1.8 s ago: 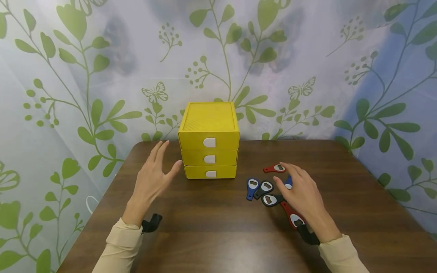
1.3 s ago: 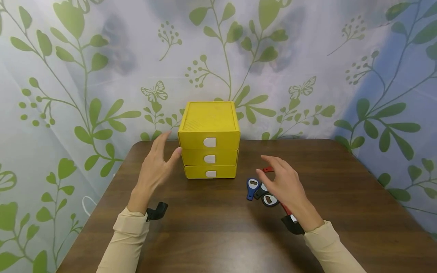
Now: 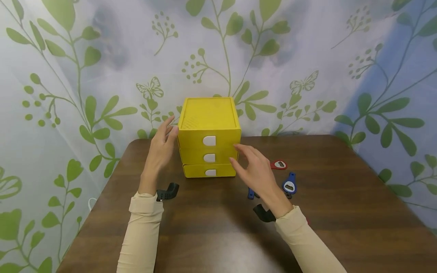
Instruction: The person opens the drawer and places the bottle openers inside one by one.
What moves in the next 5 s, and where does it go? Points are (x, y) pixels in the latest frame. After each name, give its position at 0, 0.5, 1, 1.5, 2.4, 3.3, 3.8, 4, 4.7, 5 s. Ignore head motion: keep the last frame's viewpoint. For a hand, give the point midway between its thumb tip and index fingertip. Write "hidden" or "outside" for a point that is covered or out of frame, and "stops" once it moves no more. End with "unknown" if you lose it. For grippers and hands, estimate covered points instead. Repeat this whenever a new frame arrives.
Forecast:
yellow drawer with white handle: (210, 140) (210, 140) (210, 140) (209, 140) (209, 142) (210, 147) (210, 150) (210, 151) (209, 157) (209, 159)
right hand: (235, 153) (222, 145) (216, 141) (215, 140) (215, 144) (217, 150) (218, 153) (218, 155) (219, 164) (219, 167)

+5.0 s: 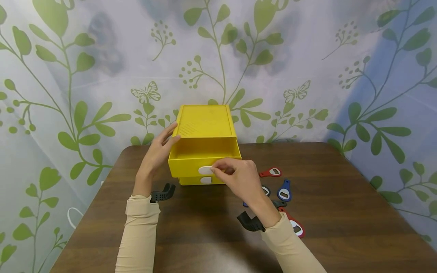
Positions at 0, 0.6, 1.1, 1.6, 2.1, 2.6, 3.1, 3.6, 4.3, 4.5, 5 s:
right hand: (215, 169) (216, 176) (217, 180) (228, 176) (246, 165) (266, 152) (273, 147) (276, 153) (275, 163) (275, 166) (276, 169)

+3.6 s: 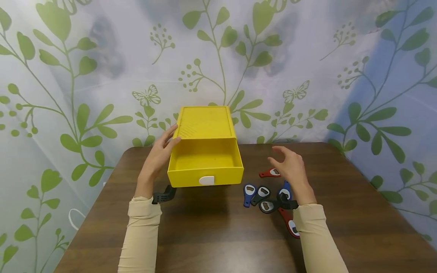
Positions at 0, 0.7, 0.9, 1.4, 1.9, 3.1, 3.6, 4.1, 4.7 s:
red bottle opener: (270, 173) (270, 173) (270, 173) (271, 172) (270, 174) (270, 166) (269, 152) (259, 144) (239, 147)
right hand: (275, 153) (275, 163) (275, 166) (276, 169) (276, 172) (277, 169) (276, 154) (267, 146) (247, 150)

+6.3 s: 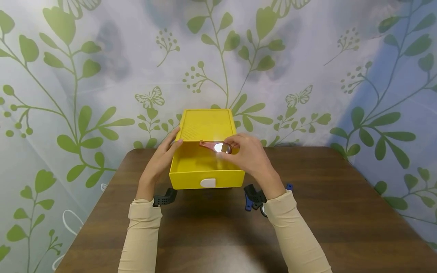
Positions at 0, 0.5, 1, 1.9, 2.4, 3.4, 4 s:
red bottle opener: (216, 147) (217, 160) stops
right hand: (224, 153) (226, 150) (234, 147) (267, 157) (279, 164) (289, 194) (297, 212)

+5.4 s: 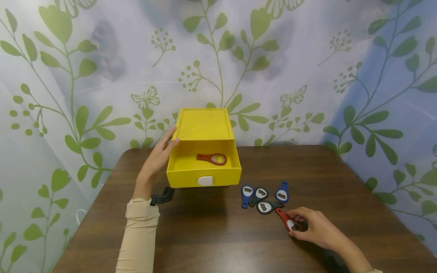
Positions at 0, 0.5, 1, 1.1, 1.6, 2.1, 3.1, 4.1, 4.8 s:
red bottle opener: (288, 221) (288, 220) (284, 202) (283, 196) (271, 173) (252, 155) (214, 143) (193, 163) (193, 163)
right hand: (291, 226) (291, 224) (287, 206) (286, 200) (274, 177) (257, 160) (220, 147) (209, 150) (226, 146)

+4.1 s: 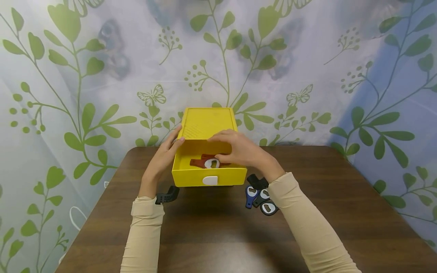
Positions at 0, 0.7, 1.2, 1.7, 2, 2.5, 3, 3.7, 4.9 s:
yellow drawer with white handle: (209, 168) (209, 168) (209, 168) (209, 168) (209, 168) (210, 168) (209, 168) (208, 161) (209, 153)
right hand: (215, 150) (233, 147) (240, 157) (233, 177) (228, 182) (220, 183) (218, 181) (217, 170) (217, 157)

